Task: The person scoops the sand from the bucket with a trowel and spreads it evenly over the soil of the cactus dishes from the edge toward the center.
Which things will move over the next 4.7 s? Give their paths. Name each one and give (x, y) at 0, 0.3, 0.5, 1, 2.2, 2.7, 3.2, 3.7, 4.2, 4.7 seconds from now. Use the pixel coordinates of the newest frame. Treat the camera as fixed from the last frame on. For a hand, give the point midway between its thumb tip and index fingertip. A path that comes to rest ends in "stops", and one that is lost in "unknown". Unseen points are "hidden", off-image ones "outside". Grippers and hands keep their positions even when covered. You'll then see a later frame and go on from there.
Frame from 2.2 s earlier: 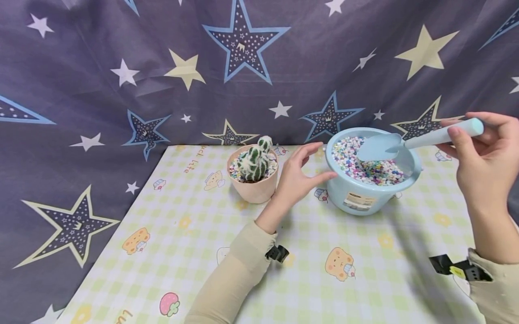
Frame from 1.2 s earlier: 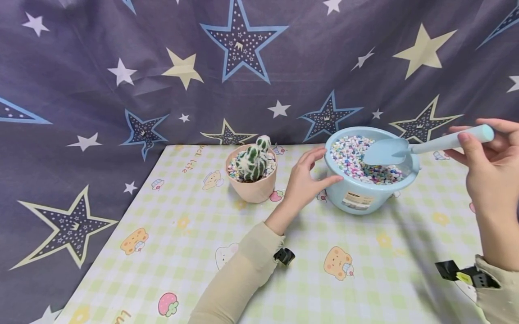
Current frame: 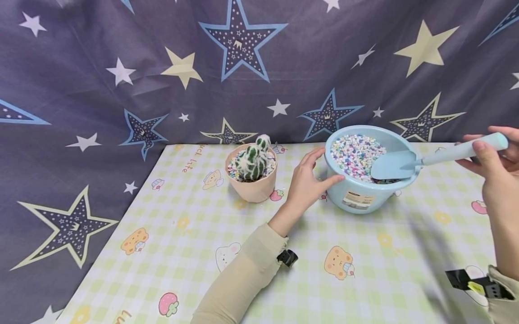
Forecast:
light blue plastic trowel: (433, 158) (436, 161) (435, 161) (412, 166) (405, 168) (397, 165) (409, 168) (415, 166) (419, 164) (419, 161)
right hand: (471, 134) (475, 133) (473, 133) (439, 149) (428, 160) (418, 156) (437, 160) (449, 158) (455, 155) (456, 154)

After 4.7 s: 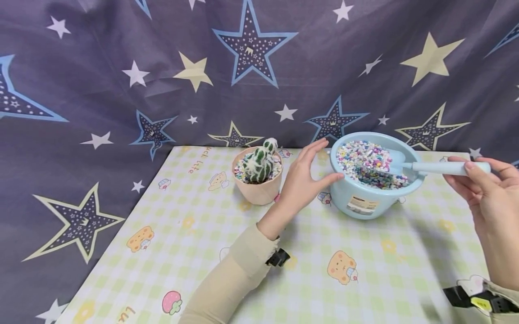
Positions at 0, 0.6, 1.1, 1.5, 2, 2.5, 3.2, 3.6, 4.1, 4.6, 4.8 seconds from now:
light blue plastic trowel: (424, 167) (419, 163) (409, 160) (398, 158) (380, 153) (360, 152) (342, 152) (331, 154) (323, 157) (319, 160) (318, 160)
left hand: (328, 157) (324, 148) (308, 142) (280, 135) (244, 132) (228, 137) (224, 149) (227, 158) (230, 165) (237, 169) (238, 169)
right hand: (461, 161) (456, 157) (444, 154) (432, 151) (413, 147) (392, 145) (369, 141) (357, 141) (344, 143) (337, 145) (336, 143)

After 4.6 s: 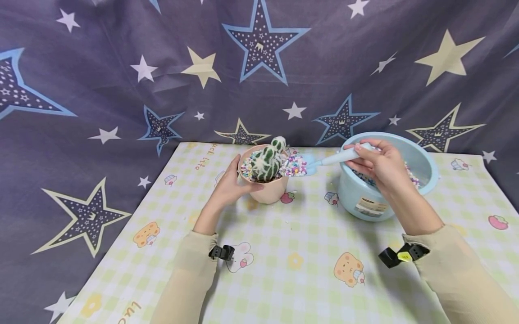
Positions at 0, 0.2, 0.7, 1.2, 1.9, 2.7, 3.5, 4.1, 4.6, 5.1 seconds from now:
light blue plastic trowel: (328, 160) (327, 160) (322, 157) (320, 153) (319, 153) (314, 152) (308, 148) (308, 150) stops
right hand: (348, 145) (346, 143) (342, 136) (339, 132) (335, 131) (326, 127) (316, 123) (315, 124) (311, 126) (307, 127)

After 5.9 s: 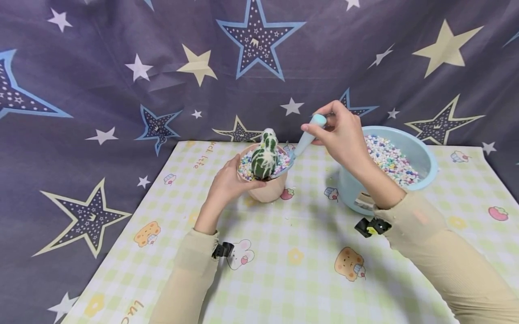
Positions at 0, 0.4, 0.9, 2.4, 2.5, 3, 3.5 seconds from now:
light blue plastic trowel: (300, 147) (300, 147) (299, 149) (293, 151) (294, 149) (299, 144) (351, 125)
right hand: (302, 123) (301, 123) (299, 124) (291, 121) (293, 121) (298, 117) (381, 95)

